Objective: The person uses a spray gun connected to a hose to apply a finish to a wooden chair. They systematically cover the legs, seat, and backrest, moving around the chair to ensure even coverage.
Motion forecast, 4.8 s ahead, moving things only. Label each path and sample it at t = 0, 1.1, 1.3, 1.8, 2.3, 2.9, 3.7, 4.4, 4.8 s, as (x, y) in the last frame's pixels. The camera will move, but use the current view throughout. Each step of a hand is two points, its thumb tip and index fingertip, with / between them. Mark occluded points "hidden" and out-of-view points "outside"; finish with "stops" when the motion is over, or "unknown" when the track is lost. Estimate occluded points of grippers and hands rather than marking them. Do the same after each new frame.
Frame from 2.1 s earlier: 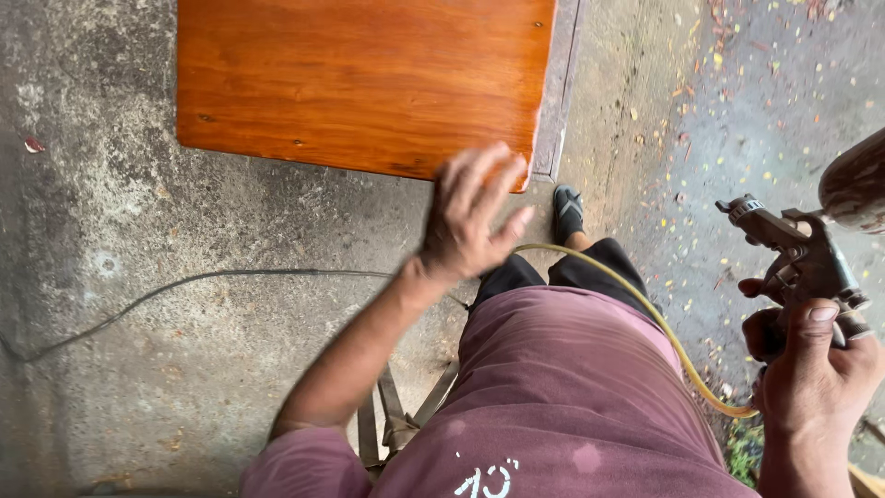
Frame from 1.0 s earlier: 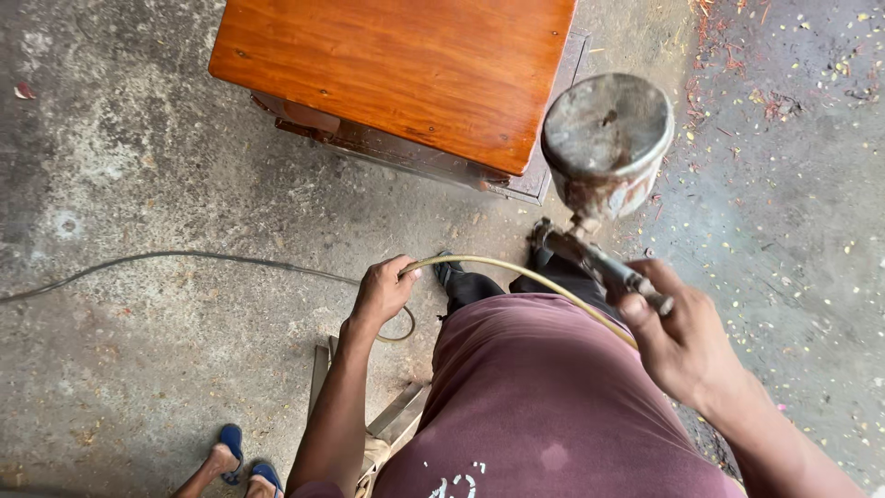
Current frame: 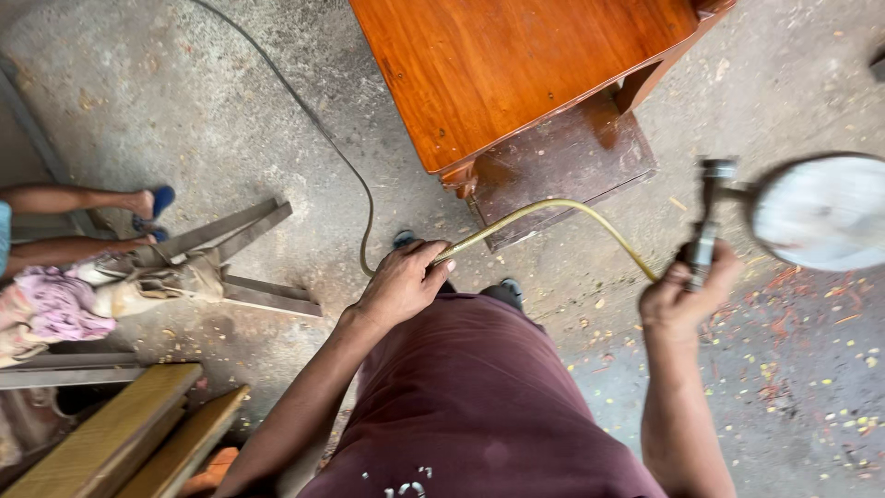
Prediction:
metal spray gun with paint cup: (740, 205) (719, 148) (784, 148) (755, 111) (700, 140) outside (587, 170) outside hidden
long yellowish air hose: (532, 208) (508, 184) (521, 182) (531, 191) (534, 212) (584, 176) (340, 194) (417, 115) outside
left hand: (446, 267)/(442, 253) (446, 270)/(444, 255) (429, 272)/(423, 253) (466, 289)/(465, 268) (496, 276)/(489, 258) (470, 249)/(467, 231) (284, 219)/(286, 202) (292, 163)/(298, 132) (240, 125)/(247, 87)
right hand: (680, 259)/(704, 239) (708, 171)/(670, 187) (788, 184)/(723, 187) (753, 133)/(704, 150) (683, 146)/(664, 169) outside (564, 217)/(571, 214) (784, 4)/(829, 73) unknown

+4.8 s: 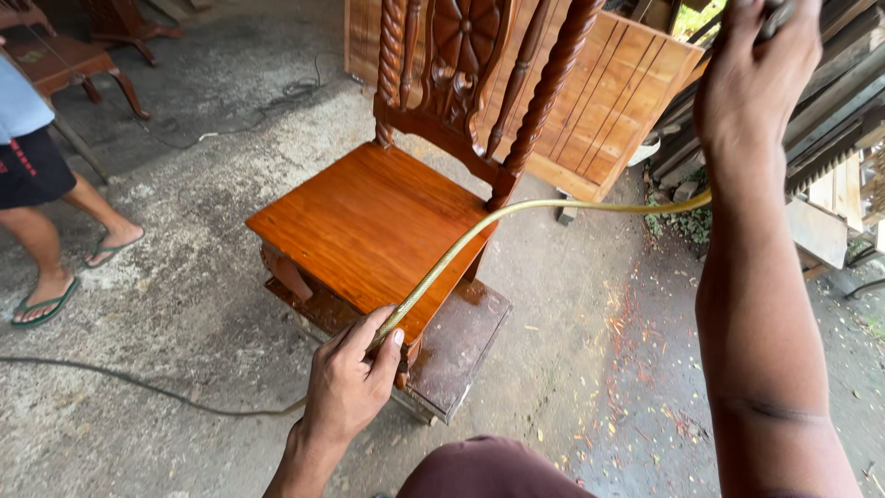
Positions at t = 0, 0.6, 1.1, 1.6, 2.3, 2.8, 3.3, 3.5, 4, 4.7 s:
metal spray gun with paint cup: (774, 18) (683, 62) (558, 154) (694, 7) (550, 112) (591, 213) (520, 171) (487, 121) (389, 84) hidden
long yellowish air hose: (505, 212) (508, 247) (477, 296) (484, 196) (471, 282) (402, 342) (307, 293) (266, 239) (274, 188) (231, 26)
left hand: (396, 334)/(394, 308) (401, 326)/(397, 300) (408, 334)/(401, 310) (396, 328)/(387, 302) (400, 350)/(390, 327) (313, 427)/(298, 400) (176, 366)/(166, 346) (141, 294)/(131, 277) (154, 190)/(147, 175) (140, 82)/(138, 69)
right hand: (755, 8)/(748, 28) (674, 85)/(695, 113) (557, 195)/(589, 206) (673, 0)/(682, 0) (548, 160)/(577, 171) (585, 229)/(577, 246) (531, 188)/(515, 214) (489, 151)/(481, 165) (383, 122)/(409, 132) outside

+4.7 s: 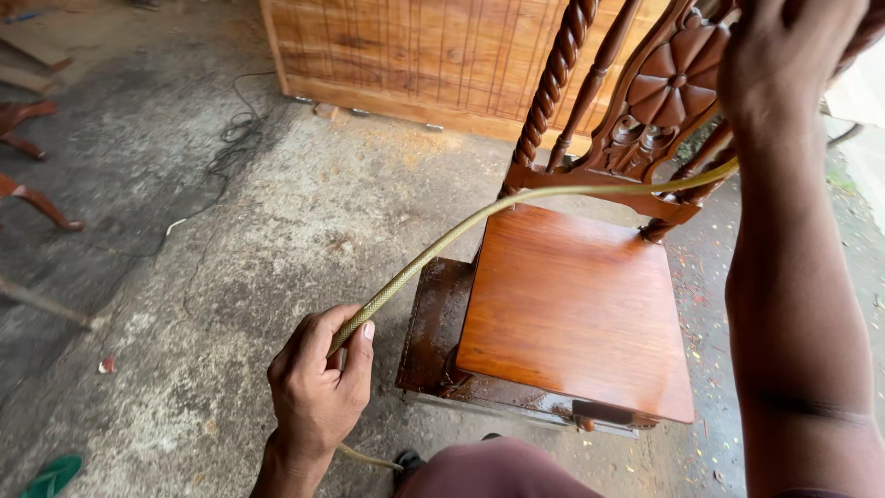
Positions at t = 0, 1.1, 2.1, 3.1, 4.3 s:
metal spray gun with paint cup: hidden hidden (620, 100) outside outside
long yellowish air hose: (498, 206) (494, 171) (515, 238) (554, 141) (567, 120)
left hand: (367, 322)/(356, 306) (380, 271)/(371, 257) (433, 265)/(427, 248) (412, 215)/(401, 197) (409, 202)/(399, 188)
right hand: outside outside (614, 156)/(650, 174) outside outside

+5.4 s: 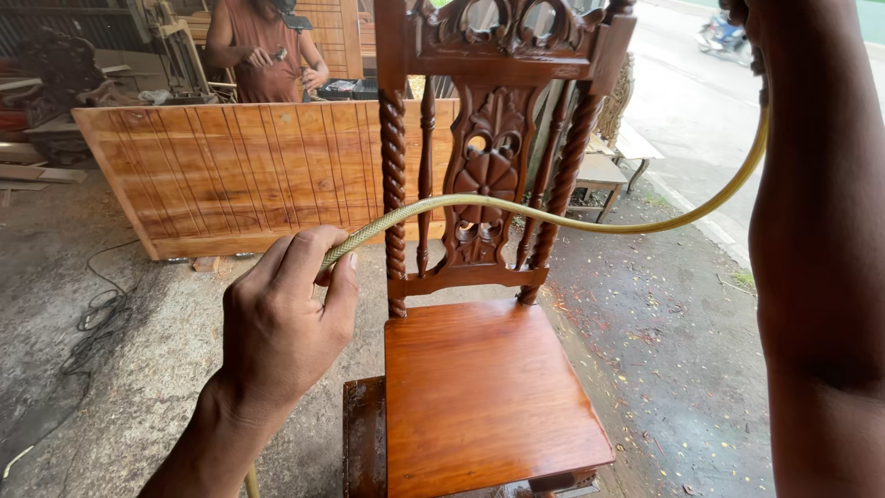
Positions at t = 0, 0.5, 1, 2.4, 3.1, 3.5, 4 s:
metal spray gun with paint cup: (756, 58) (698, 15) (624, 2) (634, 155) (615, 159) (634, 151) (557, 240)
long yellowish air hose: (463, 199) (483, 182) (463, 179) (532, 316) (530, 341) (533, 339) (519, 379)
left hand: (350, 254)/(339, 235) (391, 227)/(381, 208) (378, 233)/(369, 214) (472, 366)/(459, 357) (471, 429)/(458, 423) (470, 429)/(457, 418) (486, 431)/(471, 427)
right hand: outside/(686, 0) outside outside (649, 178)/(664, 199) (632, 183)/(643, 193) (645, 167)/(643, 179) (574, 282)/(600, 280)

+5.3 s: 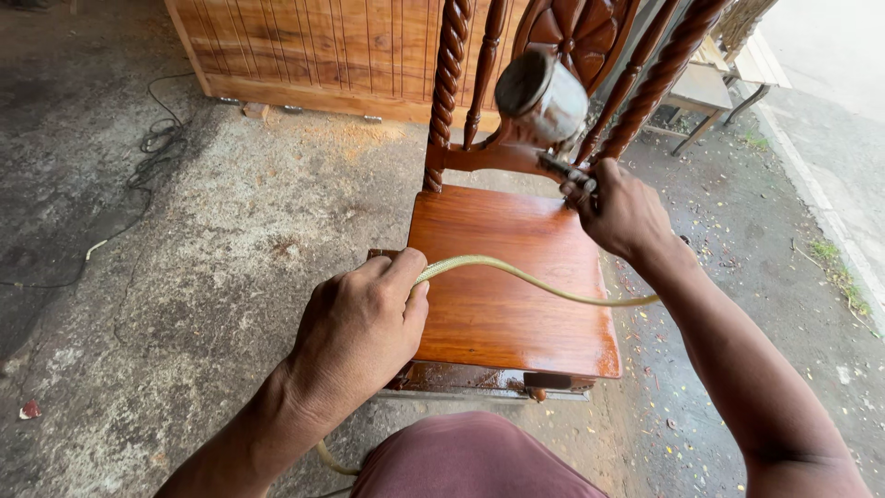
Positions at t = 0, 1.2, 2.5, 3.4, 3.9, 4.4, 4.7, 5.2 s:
metal spray gun with paint cup: (556, 136) (555, 148) (607, 114) (648, 224) (492, 210) (555, 214) (622, 230) (552, 227)
long yellowish air hose: (481, 260) (435, 254) (349, 156) (404, 250) (340, 215) (364, 233) (393, 255) (362, 233)
left hand: (421, 288)/(411, 275) (366, 270)/(354, 264) (247, 160)/(245, 149) (269, 220)/(275, 202) (259, 192)/(261, 175) (256, 196)/(257, 178) (271, 213)/(273, 197) (264, 196)/(264, 179)
right hand: (570, 180)/(603, 179) (558, 202)/(577, 205) (589, 126)/(587, 148) (625, 227)/(626, 254) (482, 235)/(476, 256) (548, 225)/(541, 250) (609, 235)/(602, 263) (545, 244)/(536, 273)

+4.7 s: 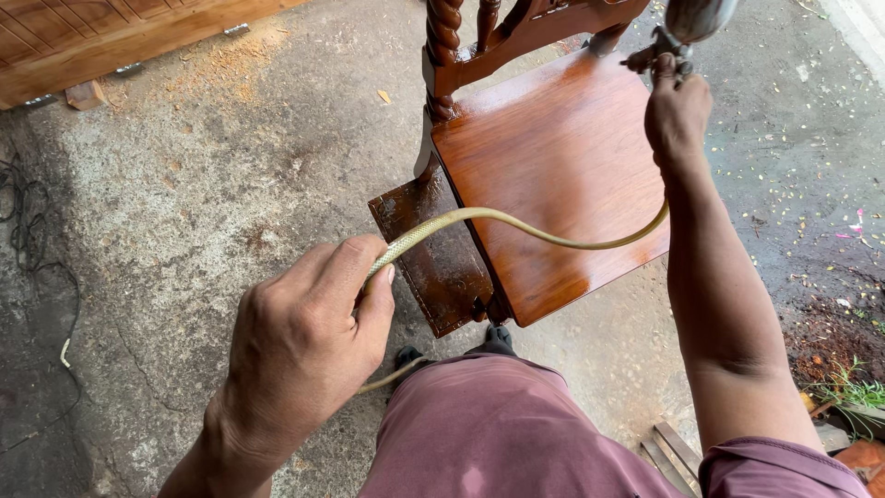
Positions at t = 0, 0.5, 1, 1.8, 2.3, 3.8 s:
metal spray gun with paint cup: (675, 41) (614, 79) (540, 103) (724, 67) (624, 88) outside
long yellowish air hose: (477, 213) (443, 212) (409, 210) (452, 186) (443, 203) (780, 179)
left hand: (392, 274)/(382, 252) (378, 261)/(369, 240) (341, 253)/(332, 228) (352, 253)/(342, 229) (356, 241)/(349, 214) (769, 306)/(756, 260)
right hand: (665, 55)/(655, 91) (615, 104)/(611, 141) (550, 133)/(546, 169) (696, 76)/(671, 90) (634, 144)/(613, 161) outside

